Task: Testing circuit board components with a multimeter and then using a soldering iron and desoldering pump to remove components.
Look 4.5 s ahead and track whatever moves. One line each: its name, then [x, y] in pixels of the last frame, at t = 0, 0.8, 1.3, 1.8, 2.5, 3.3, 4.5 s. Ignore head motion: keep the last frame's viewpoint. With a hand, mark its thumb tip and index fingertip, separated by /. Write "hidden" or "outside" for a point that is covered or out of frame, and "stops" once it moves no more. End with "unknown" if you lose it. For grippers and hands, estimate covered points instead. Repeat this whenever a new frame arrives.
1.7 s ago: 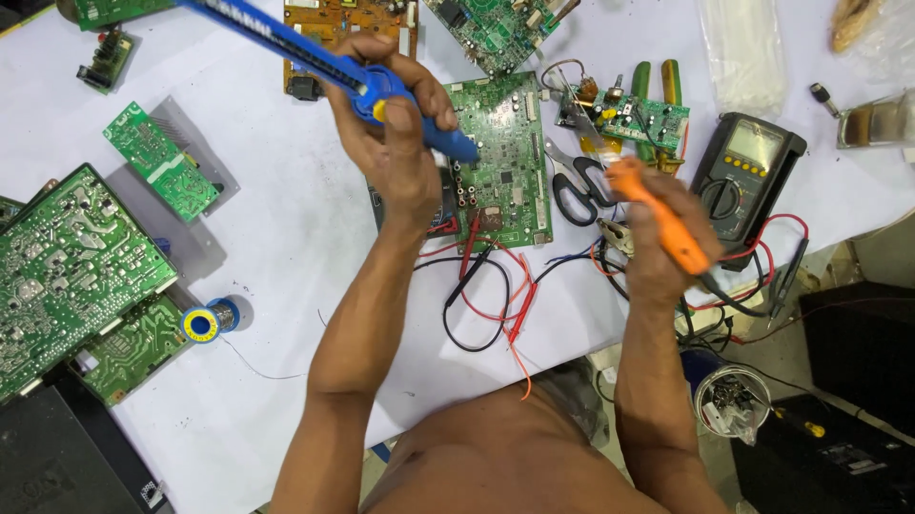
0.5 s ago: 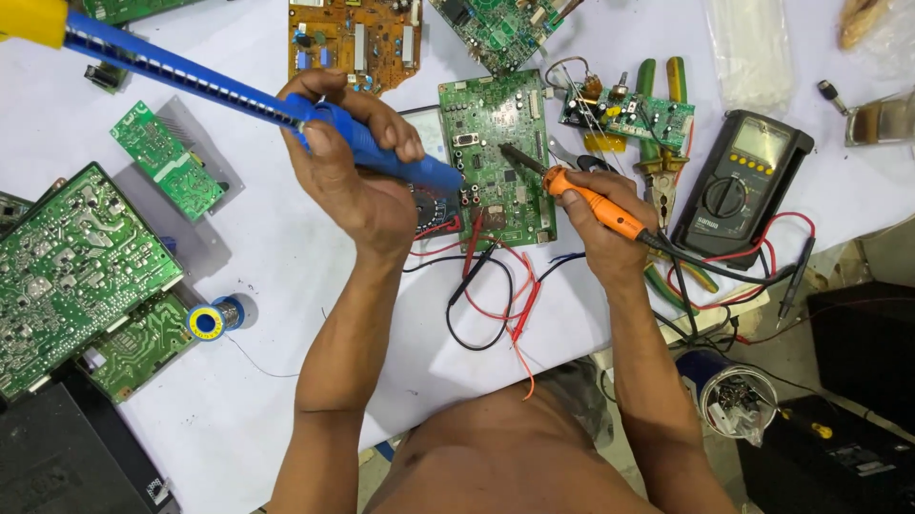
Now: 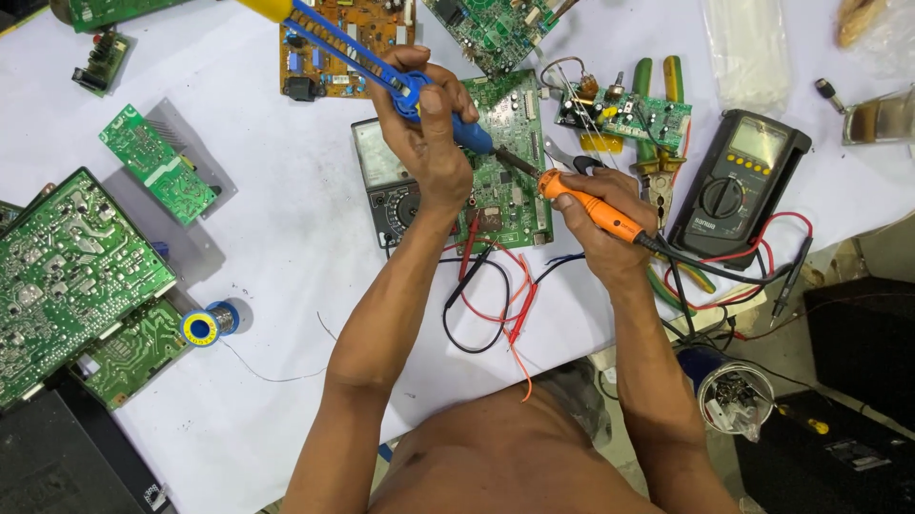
blue and yellow desoldering pump: [406, 93] [518, 295] [453, 220] [366, 102] [363, 116] [466, 235] [405, 101]
orange soldering iron: [579, 201] [590, 235] [649, 192] [566, 203] [680, 194] [665, 205] [576, 208]
left hand: [504, 84]/[496, 41] [502, 310]/[509, 283] [475, 251]/[472, 217] [378, 103]/[380, 71] [431, 128]/[404, 85] [476, 271]/[482, 226] [433, 101]/[418, 70]
right hand: [565, 194]/[575, 175] [596, 273]/[590, 229] [635, 198]/[641, 171] [550, 208]/[558, 186] [674, 211]/[690, 167] [645, 200]/[656, 179] [561, 213]/[567, 192]

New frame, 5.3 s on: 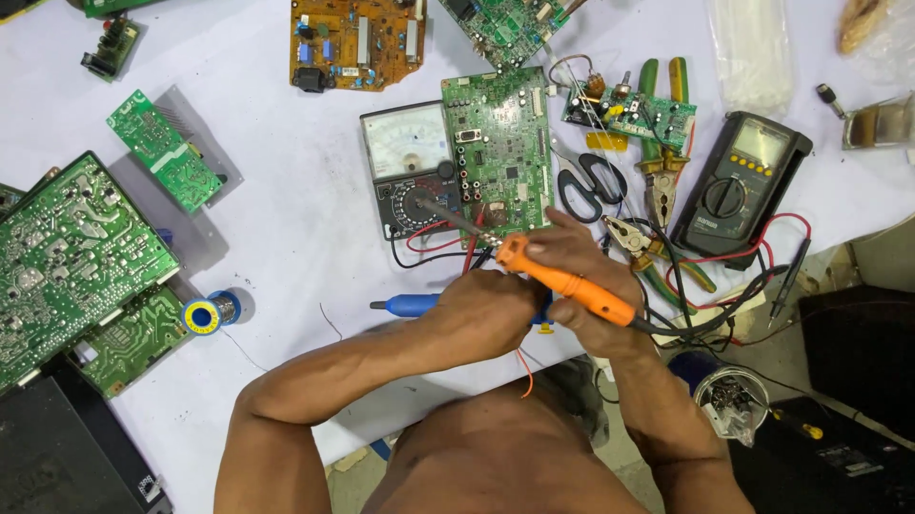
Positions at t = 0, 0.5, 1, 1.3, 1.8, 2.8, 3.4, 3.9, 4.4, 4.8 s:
blue and yellow desoldering pump: [532, 304] [407, 128] [414, 90] [415, 101] [525, 297] [388, 80] [398, 112] [532, 309] [342, 100] [397, 88]
orange soldering iron: [548, 273] [587, 200] [584, 205] [605, 196] [562, 244] [577, 204] [703, 195] [546, 265] [584, 204] [583, 206]
left hand: [514, 322]/[515, 311] [444, 158]/[444, 112] [435, 95]/[431, 59] [449, 110]/[434, 71] [502, 315]/[513, 287] [410, 76]/[408, 53] [472, 139]/[437, 97] [515, 322]/[518, 302] [375, 111]/[377, 67] [416, 85]/[411, 53]
right hand: [568, 310]/[542, 245] [575, 203]/[581, 184] [568, 207]/[572, 186] [599, 201]/[605, 177] [569, 277]/[546, 226] [560, 210]/[570, 187] [694, 209]/[711, 169] [548, 289]/[530, 239] [575, 208]/[579, 186] [567, 211]/[573, 189]

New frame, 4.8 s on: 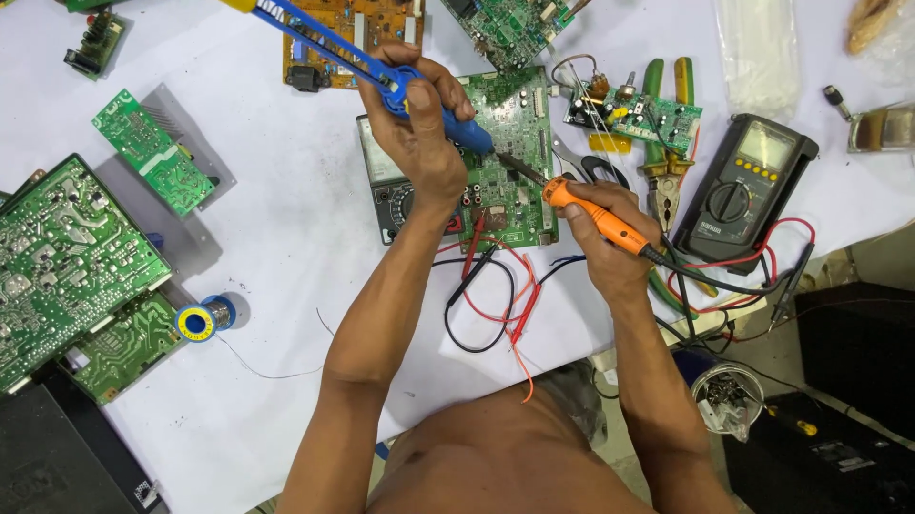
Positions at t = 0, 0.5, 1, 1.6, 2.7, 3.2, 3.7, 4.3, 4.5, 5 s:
blue and yellow desoldering pump: [397, 89] [407, 97] [480, 212] [477, 259] [432, 113] [522, 293] [463, 228] [404, 93] [413, 102] [500, 255]
orange soldering iron: [583, 207] [581, 208] [800, 199] [680, 188] [584, 209] [629, 229] [686, 187] [574, 204] [575, 205] [782, 198]
left hand: [418, 86]/[411, 53] [428, 102]/[420, 64] [492, 243]/[477, 199] [470, 285]/[494, 242] [462, 122]/[447, 89] [504, 315]/[521, 269] [481, 260]/[475, 222] [424, 98]/[417, 65] [439, 106]/[425, 70] [496, 278]/[492, 241]
right hand: [568, 212]/[574, 191] [564, 211]/[570, 191] [794, 248]/[802, 186] [665, 201]/[658, 167] [581, 213]/[585, 191] [646, 259]/[620, 202] [663, 196]/[669, 167] [560, 206]/[564, 186] [561, 207]/[564, 187] [784, 241]/[776, 180]

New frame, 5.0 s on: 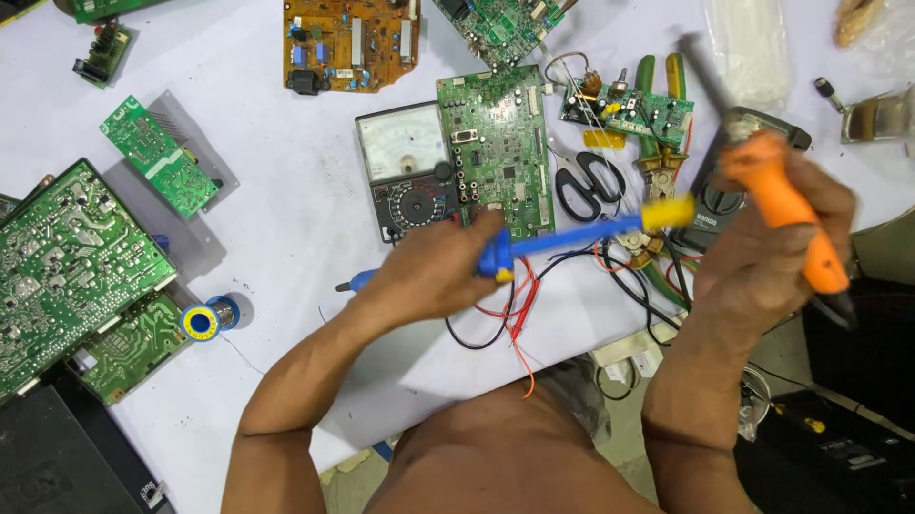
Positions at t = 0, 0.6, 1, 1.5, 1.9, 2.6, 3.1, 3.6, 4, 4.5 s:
blue and yellow desoldering pump: [497, 251] [479, 243] [340, 91] [413, 96] [491, 235] [440, 179] [378, 91] [399, 109] [515, 305] [454, 245]
orange soldering iron: [775, 190] [681, 205] [573, 205] [577, 210] [784, 181] [628, 189] [580, 200] [611, 199] [593, 235] [658, 213]
left hand: [494, 274]/[489, 237] [487, 275]/[492, 231] [357, 92]/[366, 53] [442, 90]/[423, 64] [491, 259]/[487, 202] [476, 219]/[464, 179] [393, 94]/[399, 61] [434, 121]/[422, 80] [501, 320]/[504, 286] [468, 277]/[473, 237]
right hand: [778, 232]/[769, 173] [661, 214]/[666, 180] [559, 213]/[566, 188] [560, 215]/[569, 194] [783, 225]/[780, 161] [620, 197]/[624, 169] [568, 204]/[572, 181] [607, 205]/[612, 176] [594, 274]/[584, 217] [620, 205]/[623, 183]

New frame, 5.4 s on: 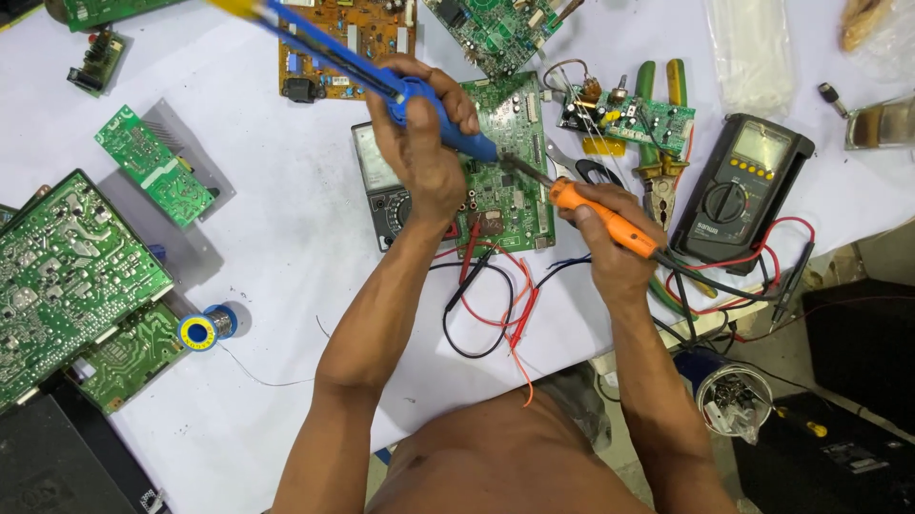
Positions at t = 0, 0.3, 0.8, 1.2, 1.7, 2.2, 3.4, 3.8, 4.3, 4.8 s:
blue and yellow desoldering pump: [402, 97] [494, 254] [523, 304] [318, 121] [404, 105] [417, 166] [331, 123] [381, 106] [387, 112] [401, 116]
orange soldering iron: [589, 210] [787, 203] [585, 244] [576, 211] [576, 217] [743, 214] [586, 201] [580, 208] [587, 213] [572, 223]
left hand: [421, 106]/[421, 79] [495, 279]/[489, 236] [501, 329]/[505, 302] [333, 123]/[350, 85] [422, 107]/[415, 72] [481, 198]/[455, 147] [350, 131]/[365, 89] [401, 104]/[397, 69] [406, 112]/[404, 74] [421, 123]/[412, 80]
right hand: [590, 215]/[593, 192] [795, 250]/[784, 182] [600, 264]/[586, 219] [562, 219]/[568, 197] [562, 222]/[569, 200] [741, 249]/[754, 193] [574, 202]/[578, 184] [570, 207]/[574, 190] [572, 211]/[578, 195] [554, 224]/[559, 210]

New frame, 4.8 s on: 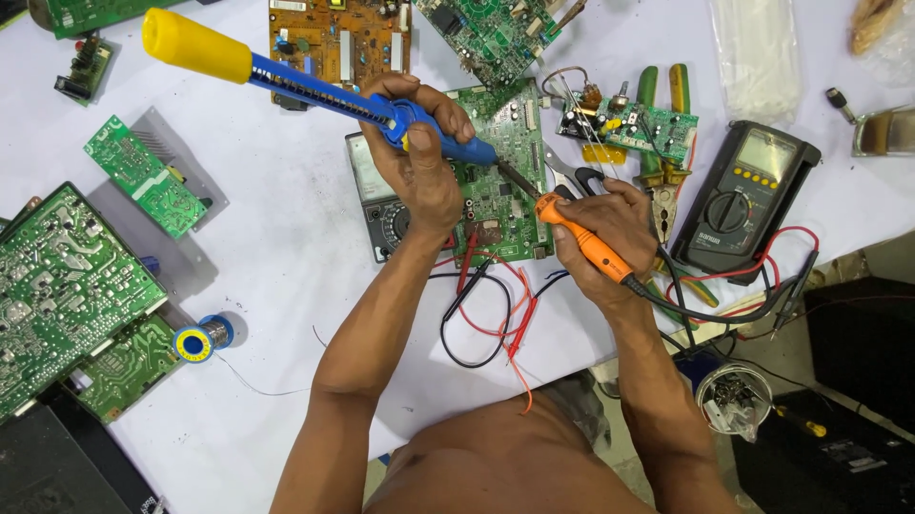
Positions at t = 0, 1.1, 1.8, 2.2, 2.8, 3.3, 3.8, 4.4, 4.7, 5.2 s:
blue and yellow desoldering pump: [400, 121] [502, 310] [394, 120] [411, 130] [511, 306] [457, 241] [355, 102] [382, 134] [489, 272] [480, 282]
orange soldering iron: [572, 227] [622, 256] [570, 221] [571, 222] [630, 248] [677, 220] [565, 218] [628, 212] [729, 216] [648, 221]
left hand: [420, 128]/[411, 84] [483, 332]/[491, 298] [413, 121]/[404, 84] [439, 132]/[420, 94] [489, 322]/[501, 282] [474, 274]/[472, 244] [378, 100]/[378, 65] [421, 139]/[399, 97] [483, 290]/[481, 261] [467, 309]/[484, 262]
right hand: [554, 228]/[560, 213] [635, 274]/[620, 230] [557, 228]/[565, 207] [557, 228]/[564, 208] [657, 287]/[626, 229] [657, 220]/[656, 192] [555, 225]/[559, 203] [620, 218]/[630, 189] [741, 261]/[729, 199] [639, 239]/[627, 198]

